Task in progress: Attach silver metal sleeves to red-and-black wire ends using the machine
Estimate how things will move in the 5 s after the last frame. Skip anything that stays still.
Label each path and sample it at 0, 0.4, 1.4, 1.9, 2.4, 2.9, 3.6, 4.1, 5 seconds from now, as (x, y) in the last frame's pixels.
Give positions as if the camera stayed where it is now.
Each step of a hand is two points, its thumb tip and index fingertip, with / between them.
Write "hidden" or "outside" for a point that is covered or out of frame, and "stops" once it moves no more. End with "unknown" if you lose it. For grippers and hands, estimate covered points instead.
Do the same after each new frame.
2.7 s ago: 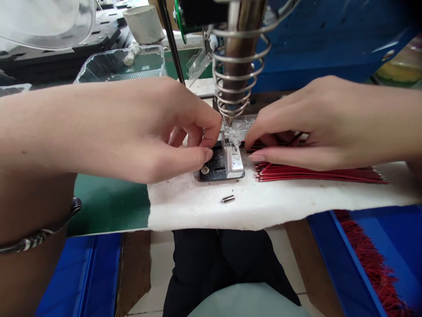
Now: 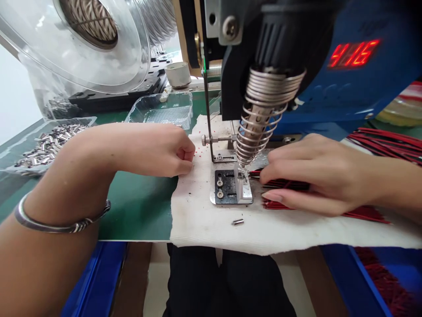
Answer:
silver metal sleeve: hidden (224, 184) (221, 160) (220, 159) (221, 159) hidden hidden (221, 162) (221, 163)
red-and-black wire: hidden (265, 173) (268, 176) (262, 179) (260, 177) (256, 180) (255, 179) stops
right hand: (269, 195)/(270, 190) (265, 178)/(272, 179) (271, 178)/(260, 177) (270, 176)/(272, 179) (267, 177)/(269, 180) (264, 181)/(266, 184) (260, 182)/(263, 186) stops

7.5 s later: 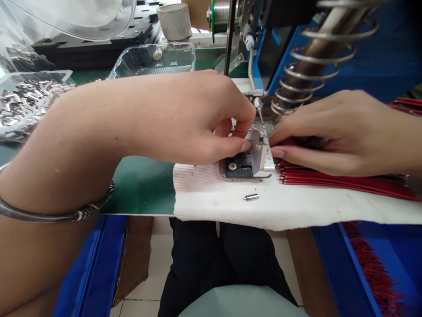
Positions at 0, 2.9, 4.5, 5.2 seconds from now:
silver metal sleeve: (232, 129) hidden hidden (205, 158)

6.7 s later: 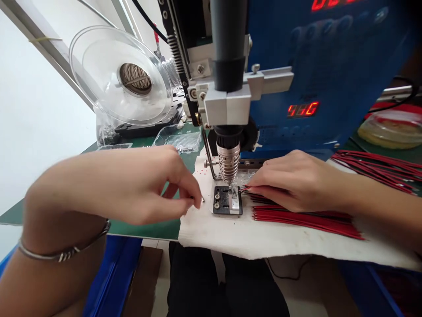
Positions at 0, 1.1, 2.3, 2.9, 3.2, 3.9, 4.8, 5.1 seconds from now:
left hand: (179, 200)/(194, 219) (211, 198)/(219, 206) (225, 197)/(211, 204) (218, 194)/(217, 207) (220, 192)/(214, 204) (220, 192)/(209, 200) (222, 188)/(207, 199) (225, 188)/(214, 202)
right hand: (255, 187)/(254, 191) (249, 189)/(252, 196) (243, 189)/(246, 193) (243, 189)/(246, 193) (244, 188)/(247, 192) (243, 192)/(248, 195) stops

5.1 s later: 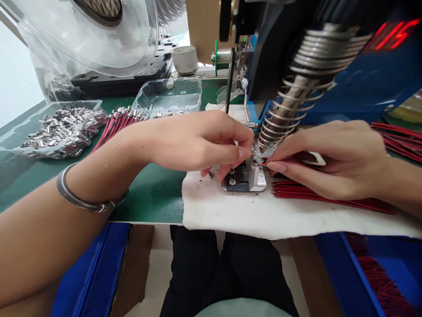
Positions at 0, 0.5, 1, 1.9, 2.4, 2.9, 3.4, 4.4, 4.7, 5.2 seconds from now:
red-and-black wire: (281, 159) (282, 159) (282, 156) (278, 157) (277, 159) (275, 160) (271, 163) (279, 162) stops
left hand: (248, 157)/(231, 175) (244, 157)/(231, 175) (243, 162)/(228, 177) (244, 157)/(229, 175) (242, 158)/(231, 174) (247, 158)/(234, 174) (249, 160)/(230, 178) (238, 166)/(228, 181) (244, 165)/(229, 181) (247, 165)/(223, 174)

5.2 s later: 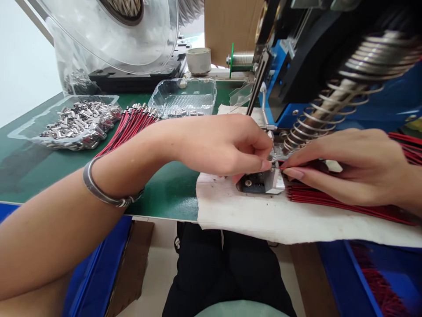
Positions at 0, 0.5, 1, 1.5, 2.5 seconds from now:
left hand: (265, 166)/(242, 174) (256, 172)/(237, 177) (255, 171)/(236, 176) stops

